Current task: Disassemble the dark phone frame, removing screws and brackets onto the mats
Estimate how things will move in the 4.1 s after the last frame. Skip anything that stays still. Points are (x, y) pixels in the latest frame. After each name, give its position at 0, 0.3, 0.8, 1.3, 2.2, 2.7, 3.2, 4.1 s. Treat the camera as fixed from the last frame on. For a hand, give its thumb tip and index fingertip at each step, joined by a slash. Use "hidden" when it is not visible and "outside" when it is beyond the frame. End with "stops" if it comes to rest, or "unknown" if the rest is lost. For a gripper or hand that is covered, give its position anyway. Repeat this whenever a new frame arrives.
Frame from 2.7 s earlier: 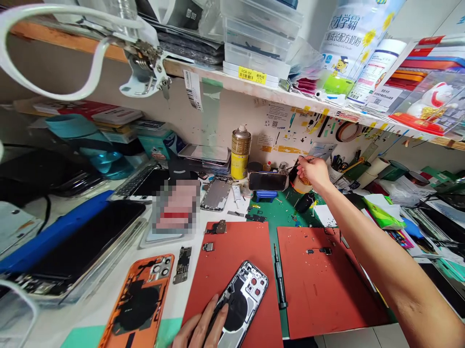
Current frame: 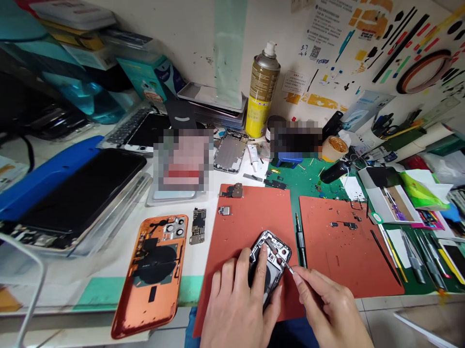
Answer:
dark phone frame: (266, 268) (266, 267) (266, 267) (266, 267) (266, 268) (265, 269) (267, 268) (264, 282)
thin metal pry tool: (286, 264) (285, 266) (284, 265) (283, 264) (283, 265) (284, 264) (284, 262) (305, 261)
left hand: (268, 279)/(264, 247) (269, 280)/(265, 248) (267, 279)/(265, 248) (267, 279)/(265, 247) (267, 277)/(264, 246) (266, 279)/(265, 247) (267, 278)/(266, 246) (255, 249)/(256, 233)
right hand: (295, 282)/(283, 273) (295, 284)/(283, 274) (295, 286)/(283, 273) (295, 283)/(283, 270) (294, 284)/(283, 274) (297, 279)/(285, 274) (297, 283)/(285, 269) (319, 283)/(308, 282)

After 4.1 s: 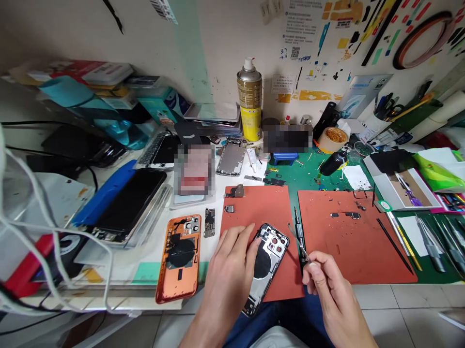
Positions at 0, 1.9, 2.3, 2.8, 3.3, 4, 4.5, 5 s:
dark phone frame: (262, 266) (260, 266) (260, 265) (265, 274) (264, 306) (257, 320) (256, 315) (259, 305)
thin metal pry tool: (302, 249) (315, 196) (367, 227) (294, 297) (313, 317) (309, 321) (307, 314) (306, 314)
left hand: (254, 240)/(256, 227) (251, 297)/(239, 273) (255, 294)/(244, 269) (267, 307)/(247, 274) (228, 285)/(240, 261) (233, 290)/(246, 274) (236, 295)/(245, 267) (247, 292)/(248, 260)
right hand: (313, 267)/(304, 267) (312, 200)/(319, 205) (359, 227)/(363, 246) (280, 305)/(268, 294) (285, 326)/(272, 308) (279, 330)/(270, 318) (279, 325)/(271, 311) (280, 328)/(271, 309)

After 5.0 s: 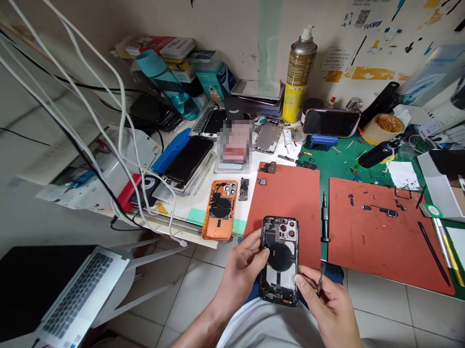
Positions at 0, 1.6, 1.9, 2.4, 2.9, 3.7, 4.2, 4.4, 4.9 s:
dark phone frame: (280, 260) (270, 255) (276, 252) (277, 252) (277, 250) (275, 239) (286, 257) (296, 295) (274, 252)
thin metal pry tool: (320, 279) hidden (317, 264) (317, 263) (317, 261) (321, 256) (365, 266) (361, 249) (333, 271)
left hand: (273, 246)/(275, 224) (257, 246)/(264, 226) (261, 250)/(265, 226) (265, 253)/(266, 224) (265, 253)/(266, 224) (258, 236)/(261, 213) (264, 234)/(282, 222) (276, 242)/(306, 261) (241, 224)/(280, 219)

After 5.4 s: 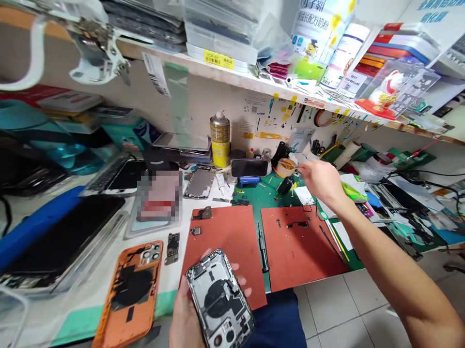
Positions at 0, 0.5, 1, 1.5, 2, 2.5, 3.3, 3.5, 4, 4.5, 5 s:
thin metal pry tool: (296, 169) (279, 153) (277, 156) (279, 154) (281, 260) (264, 321) (247, 301) (243, 296) (240, 294) (239, 290) (238, 287)
left hand: (201, 271)/(213, 258) (215, 263)/(223, 259) (201, 270)/(213, 254) (200, 269)/(211, 250) (231, 297)/(209, 252) (235, 283)/(209, 254) (235, 283)/(208, 256) (236, 285)/(210, 257) (234, 285)/(203, 261) (229, 285)/(207, 260) (201, 275)/(212, 257)
right hand: (302, 171)/(298, 173) (282, 159)/(287, 153) (282, 158)/(286, 153) (277, 146)/(296, 151) (293, 282)/(287, 274) (277, 341)/(269, 333) (255, 322)/(250, 311) (252, 312)/(249, 304) (248, 312)/(245, 302) (247, 300)/(244, 291) (246, 297)/(242, 291)

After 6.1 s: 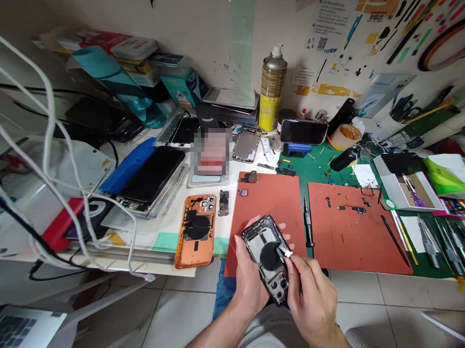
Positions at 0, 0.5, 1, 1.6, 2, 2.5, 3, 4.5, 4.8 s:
thin metal pry tool: (282, 253) (280, 253) (280, 251) (277, 253) (274, 251) (275, 255) (269, 258) (267, 264) (313, 291)
left hand: (238, 231)/(257, 217) (240, 230)/(258, 216) (240, 229)/(262, 217) (242, 230)/(264, 220) (241, 230)/(266, 221) (241, 229)/(264, 220) (241, 230)/(264, 222) (234, 233)/(264, 222) (230, 231)/(252, 214)
right hand: (291, 264)/(288, 259) (291, 264)/(286, 258) (293, 264)/(286, 258) (291, 269)/(285, 265) (286, 266)/(280, 263) (288, 271)/(283, 268) (280, 271)/(276, 267) (277, 276)/(271, 270) (328, 308)/(317, 300)

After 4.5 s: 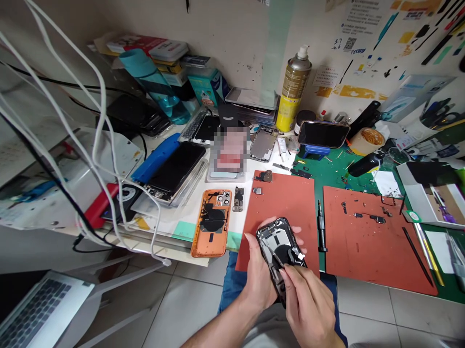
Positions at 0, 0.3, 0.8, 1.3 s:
dark phone frame: (281, 257) (280, 254) (278, 257) (294, 305)
thin metal pry tool: (278, 261) (324, 294) (353, 294) (352, 251)
left hand: (249, 227)/(278, 219) (244, 224)/(265, 210) (226, 254)/(240, 222) (280, 265)/(318, 294)
right hand: (288, 274)/(282, 268) (340, 313)/(329, 303) (321, 286)/(303, 278) (333, 262)/(321, 272)

